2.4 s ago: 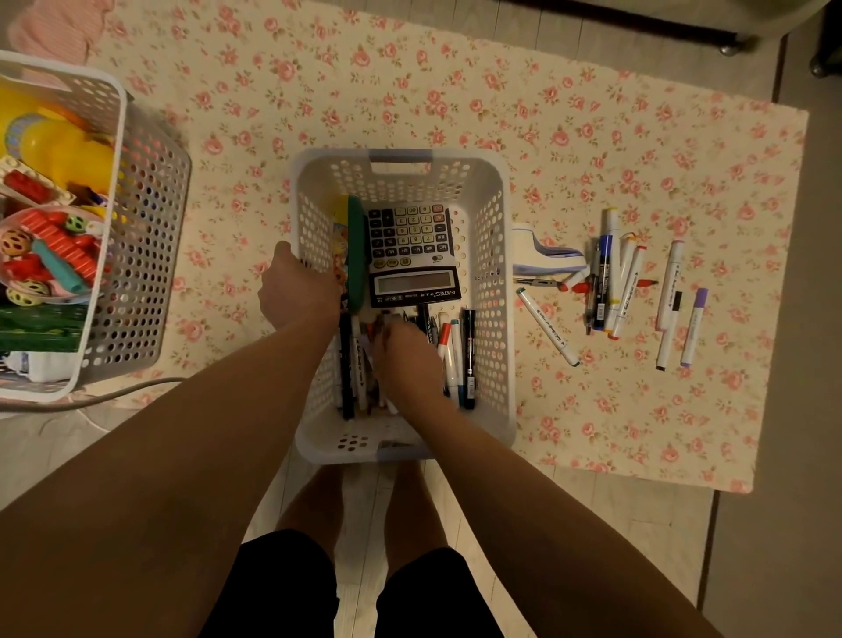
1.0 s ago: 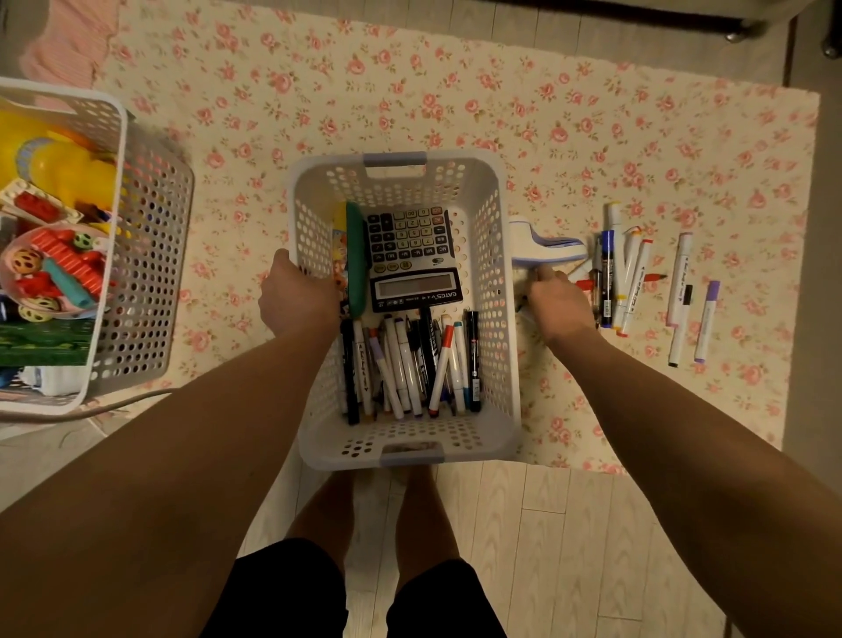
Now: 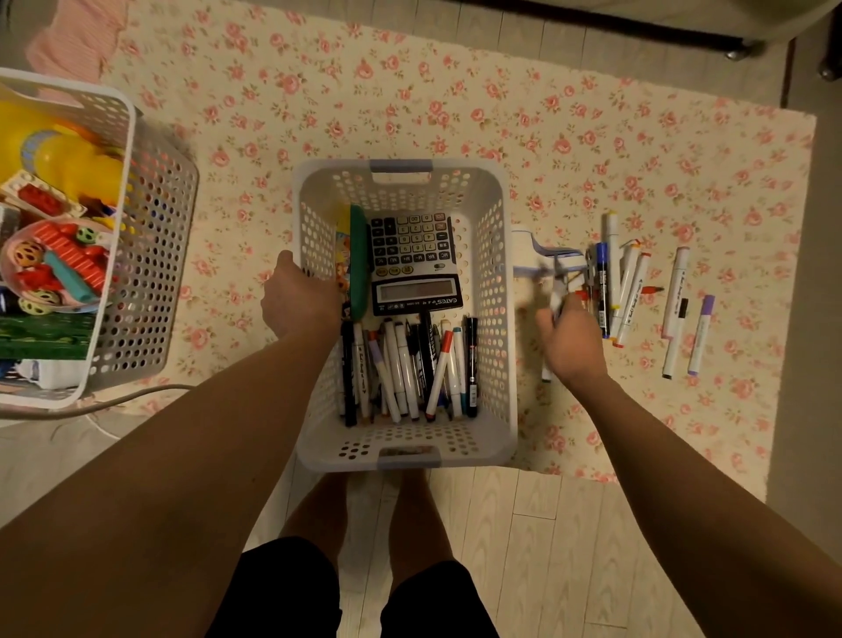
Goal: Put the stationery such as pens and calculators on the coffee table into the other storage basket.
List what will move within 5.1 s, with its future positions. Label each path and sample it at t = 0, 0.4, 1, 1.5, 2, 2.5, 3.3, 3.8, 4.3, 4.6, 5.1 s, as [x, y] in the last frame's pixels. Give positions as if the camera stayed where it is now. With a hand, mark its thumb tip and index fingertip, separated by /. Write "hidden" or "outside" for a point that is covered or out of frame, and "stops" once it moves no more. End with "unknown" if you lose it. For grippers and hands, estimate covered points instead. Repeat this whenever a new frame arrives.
white perforated basket with gray handles: [405, 314] [405, 315] [406, 315] [410, 330] [452, 329] [450, 326] [452, 326] stops
bunch of white pens: [555, 309] [494, 257] [407, 360] [441, 379] stops
bunch of a white marker and a gray pen: [589, 283] [589, 283] [589, 283] [589, 283] [589, 283] [589, 283] [602, 277] [607, 282] [593, 267] [513, 321] [473, 366]
left hand: [308, 280]/[304, 277] [310, 281]/[304, 275] [310, 280]/[303, 276] [326, 295]/[300, 273] [375, 302]/[358, 300] [364, 299]/[348, 295] [363, 305]/[355, 295] stops
right hand: [545, 303]/[554, 313] [483, 249]/[478, 248] [401, 370]/[406, 370] [523, 303]/[505, 321] [652, 308]/[647, 317] [611, 288]/[609, 294] [600, 268]/[600, 277] [597, 252]/[600, 278] [586, 276]/[575, 261] [496, 313]/[492, 309] [479, 379]/[481, 366]

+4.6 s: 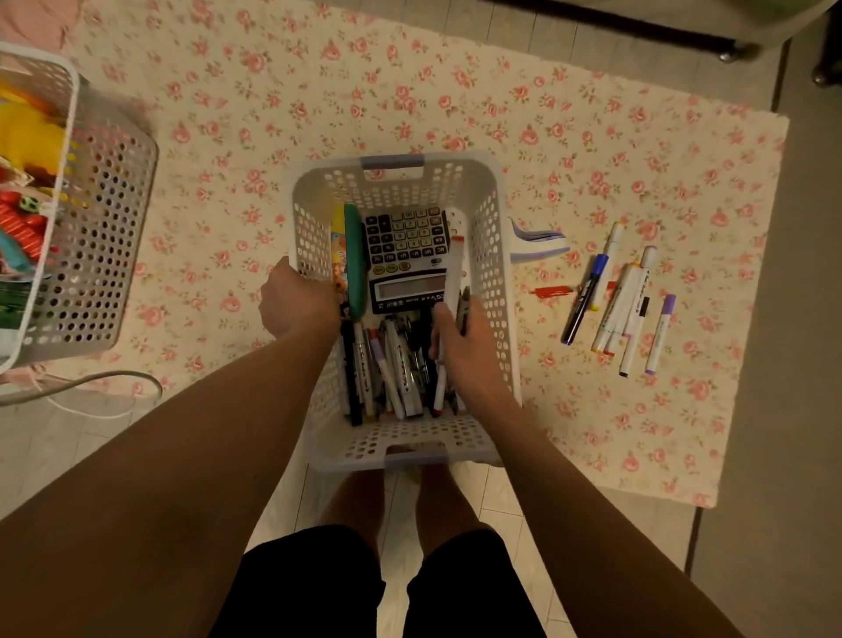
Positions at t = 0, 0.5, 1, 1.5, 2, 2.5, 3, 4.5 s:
bunch of a white marker and a gray pen: [455, 309] [424, 357] [430, 363] stops
white and blue lint remover: [535, 242] [535, 242] [527, 234] [518, 226] [522, 235] [555, 164] [445, 232] [476, 239]
right hand: [437, 300]/[440, 297] [428, 368]/[433, 356] [530, 194]/[524, 185] [485, 253]/[507, 201] [503, 263]/[518, 221] [534, 137]/[594, 129] [411, 191]/[467, 168] [479, 152]/[484, 150]

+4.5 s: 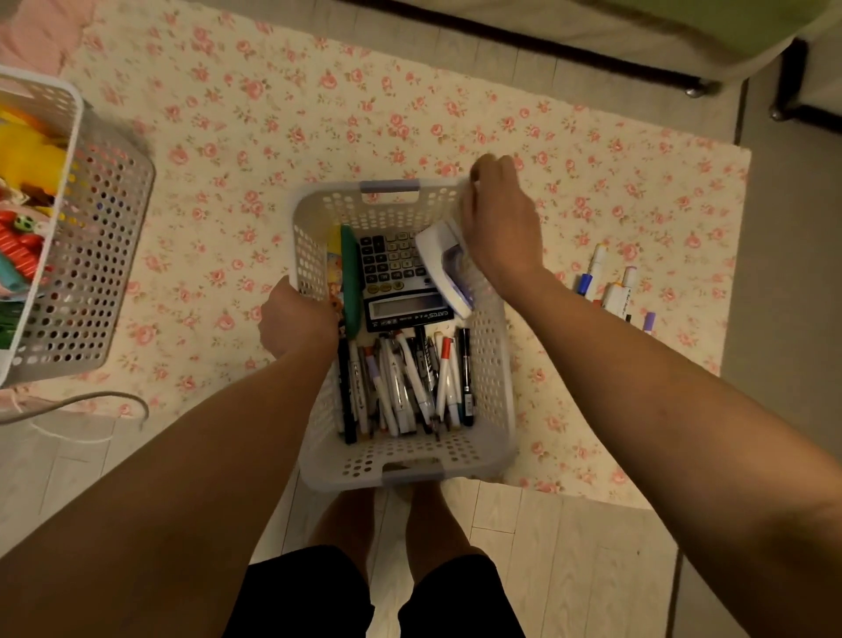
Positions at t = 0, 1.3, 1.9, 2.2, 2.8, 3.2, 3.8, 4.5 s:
white perforated basket with gray handles: [401, 333] [435, 322] stops
red pen: hidden [608, 243] [628, 264] [596, 285] [647, 252] [525, 359] [561, 354] [561, 354]
black marker with blue cap: [581, 287] [581, 287] [581, 287] [580, 291] [605, 245] [497, 333] [489, 347] [481, 362]
bunch of white markers with yellow ends: [601, 275] [601, 275] [601, 275] [601, 275] [601, 275] [601, 275] [601, 275] [595, 305]
left hand: [309, 301]/[306, 297] [351, 286]/[341, 284] [352, 284]/[340, 278] [350, 286]/[343, 281] [352, 282]/[347, 279] [353, 279]/[344, 279] [349, 281]/[340, 279] [349, 286]/[342, 281]
right hand: [473, 179]/[477, 177] [576, 245]/[579, 244] [585, 266]/[595, 277] [562, 300]/[574, 305] [565, 246]/[565, 263] [479, 352]/[477, 367] [514, 293]/[505, 303] [589, 287]/[596, 299]

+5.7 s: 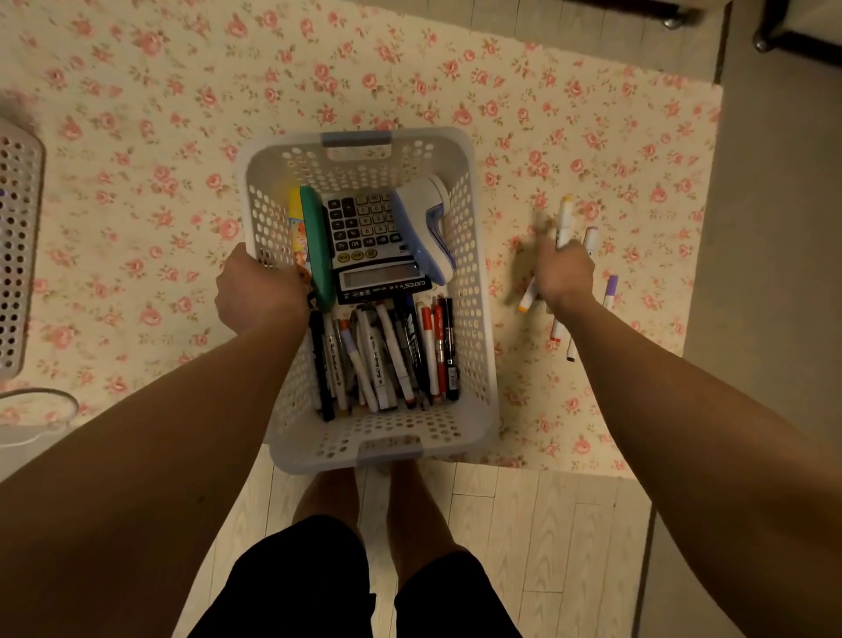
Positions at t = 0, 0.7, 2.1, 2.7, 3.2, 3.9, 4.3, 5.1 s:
white perforated basket with gray handles: [374, 299] [373, 299] [407, 289] [433, 274] stops
bunch of white markers with yellow ends: [551, 257] [431, 283] [458, 330] stops
bunch of white markers with red and pink ends: [576, 283] [576, 283] [582, 281] [614, 234] [589, 248] [526, 210] [474, 306] [466, 328]
left hand: [268, 269]/[261, 265] [269, 270]/[265, 266] [308, 243]/[297, 242] [335, 226]/[328, 225] [338, 229]/[336, 228] [335, 227]/[332, 227] [337, 231]/[334, 229] [337, 233]/[340, 234]
right hand: [546, 233]/[546, 253] [420, 278]/[417, 302] [578, 278]/[582, 285] [595, 237]/[612, 242] [571, 259]/[579, 270] [512, 222]/[504, 215] [473, 313]/[479, 316] [604, 204]/[601, 217]

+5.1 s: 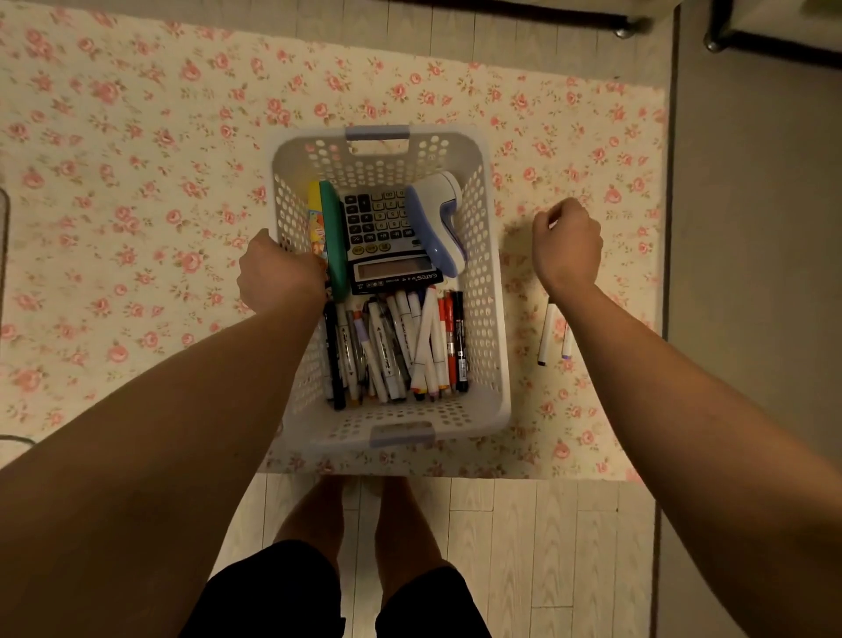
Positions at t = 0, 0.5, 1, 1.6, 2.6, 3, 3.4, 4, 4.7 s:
white perforated basket with gray handles: [388, 287] [389, 286] [389, 285] [388, 286] [387, 286] [388, 287] [387, 291] [326, 303] [56, 312]
pair of white markers with black and purple caps: [556, 332] [560, 318] [580, 315] [602, 208] [350, 330] [347, 353] stops
left hand: [288, 258]/[290, 259] [288, 259]/[274, 254] [289, 261]/[279, 255] [285, 257]/[276, 252] [286, 257]/[282, 255] [290, 254]/[277, 248] [297, 316]/[280, 280] [200, 319]/[211, 299] outside
right hand: [550, 209]/[550, 222] [552, 309]/[553, 317] [562, 302]/[591, 300] [588, 216]/[583, 214] [338, 336]/[343, 336] [428, 239]/[422, 229] [483, 293]/[495, 279] [439, 309]/[436, 295] [178, 331]/[186, 315]

